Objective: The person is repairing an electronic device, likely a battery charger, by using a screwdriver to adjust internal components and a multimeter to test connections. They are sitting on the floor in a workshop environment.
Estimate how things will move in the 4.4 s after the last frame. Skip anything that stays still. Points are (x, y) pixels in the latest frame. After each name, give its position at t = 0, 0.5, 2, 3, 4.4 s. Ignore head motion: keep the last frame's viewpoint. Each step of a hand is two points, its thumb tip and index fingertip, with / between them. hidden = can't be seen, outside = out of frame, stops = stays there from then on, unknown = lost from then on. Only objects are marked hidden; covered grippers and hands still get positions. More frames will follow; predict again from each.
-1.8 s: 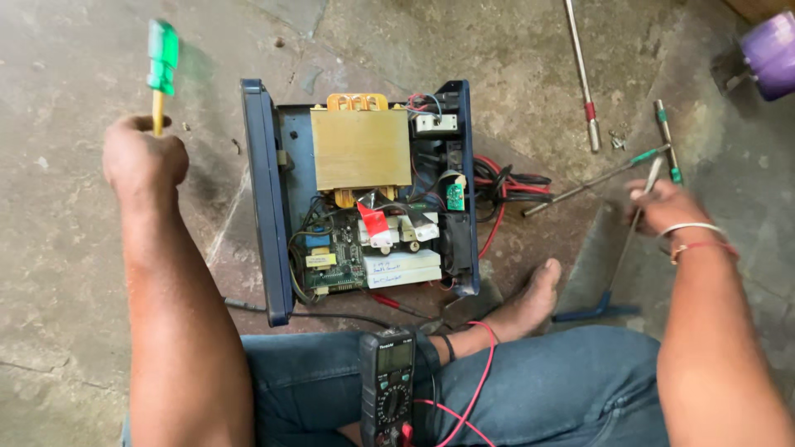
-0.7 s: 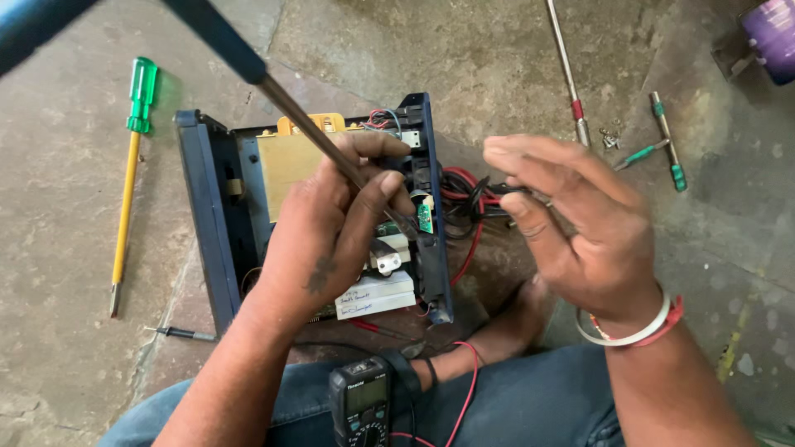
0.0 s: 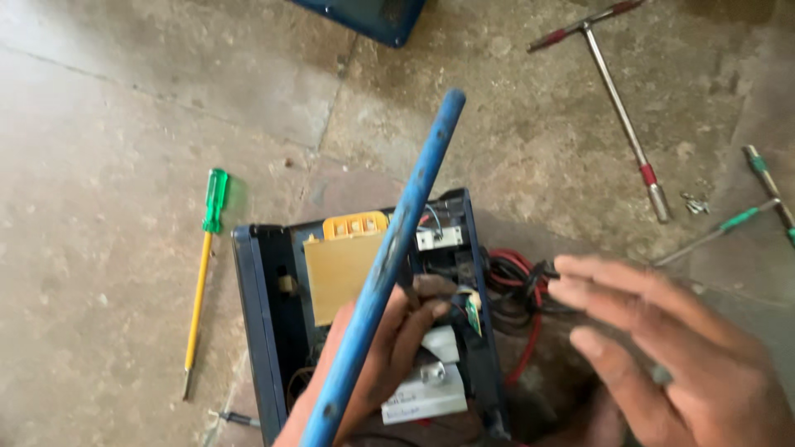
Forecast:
blue T-handle socket wrench: (397, 276) (405, 290) (464, 326) (463, 334) (466, 342)
left hand: (438, 313)/(428, 303) (447, 315)/(449, 303) (442, 354)/(442, 333) (457, 342)/(463, 317) (466, 347)/(468, 322)
right hand: (582, 339)/(568, 294) (576, 367)/(559, 315) (474, 393)/(445, 326) (504, 379)/(580, 379) (473, 392)/(554, 366)

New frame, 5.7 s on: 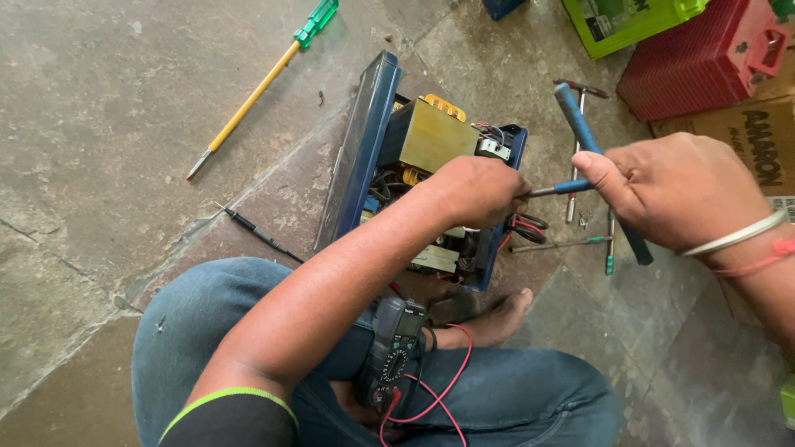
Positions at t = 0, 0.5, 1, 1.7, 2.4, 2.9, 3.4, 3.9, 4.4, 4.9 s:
blue T-handle socket wrench: (547, 191) (537, 190) (543, 183) (604, 189) (598, 322) (525, 312) (539, 322) stops
black digital multimeter: (391, 354) (391, 354) (391, 354) (391, 354) (391, 354) (391, 354) (391, 354) (395, 394) (378, 399) (373, 407)
left hand: (519, 206)/(514, 202) (520, 207)/(513, 200) (521, 199)/(507, 196) (389, 260)/(386, 237) (392, 268)/(386, 246) (399, 272)/(393, 251) (434, 347)/(415, 332) (455, 372)/(434, 359) (432, 383)/(417, 373) (385, 396)/(396, 352)
right hand: (586, 160)/(618, 189) (583, 158)/(569, 167) (590, 144)/(576, 156) (664, 149)/(647, 154) (644, 325)/(614, 329) (546, 363)/(547, 364) (450, 314)/(444, 307) (401, 303)/(397, 301) (402, 312)/(402, 306) (400, 303)/(405, 300)

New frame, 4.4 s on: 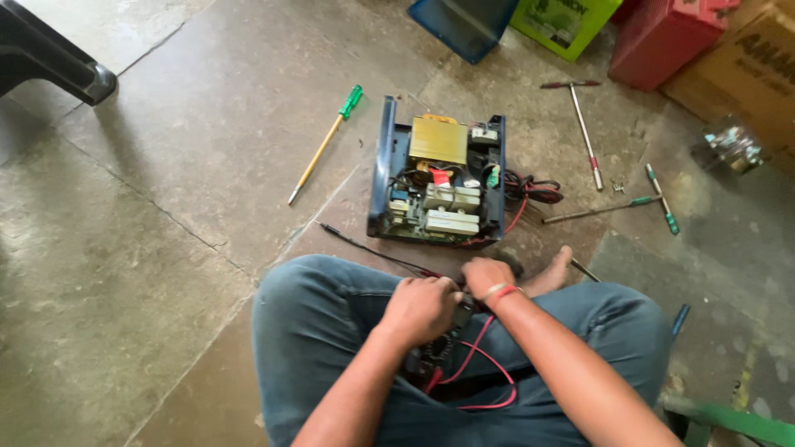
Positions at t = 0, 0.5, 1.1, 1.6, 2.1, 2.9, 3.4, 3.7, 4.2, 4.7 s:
black digital multimeter: (437, 338) (425, 336) (426, 321) (428, 341) stops
left hand: (458, 297)/(450, 296) (412, 303)/(417, 270) (412, 267)/(406, 255) (392, 267)/(399, 261) (407, 269)/(407, 271) (421, 254)/(403, 226) (418, 257)/(403, 229) (416, 260)/(401, 235) (411, 248)/(400, 216) (410, 251)/(402, 237)
right hand: (469, 283)/(471, 280) (466, 275)/(475, 275) (476, 287)/(471, 281) (460, 273)/(453, 270) (454, 276)/(443, 265) (448, 278)/(446, 268) (458, 288)/(442, 278) (454, 281)/(439, 266) (452, 279)/(435, 266) (453, 267)/(446, 253)

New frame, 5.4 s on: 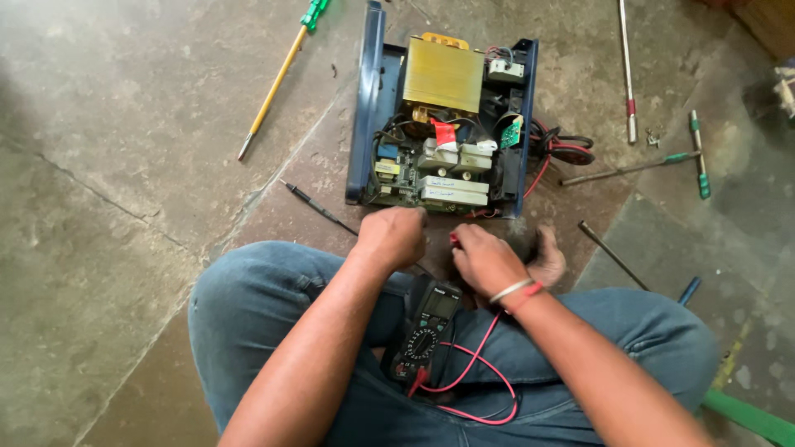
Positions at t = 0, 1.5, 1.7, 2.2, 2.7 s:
red multimeter probe with lead: (455, 240) (455, 217) stops
left hand: (416, 234)/(418, 227) (429, 247)/(421, 230) (433, 246)/(422, 230) (423, 245)/(421, 232) (419, 237)/(420, 223)
right hand: (456, 252)/(460, 238) (458, 220)/(458, 215) (453, 222)/(454, 216) (456, 221)/(459, 216) (463, 221)/(462, 213)

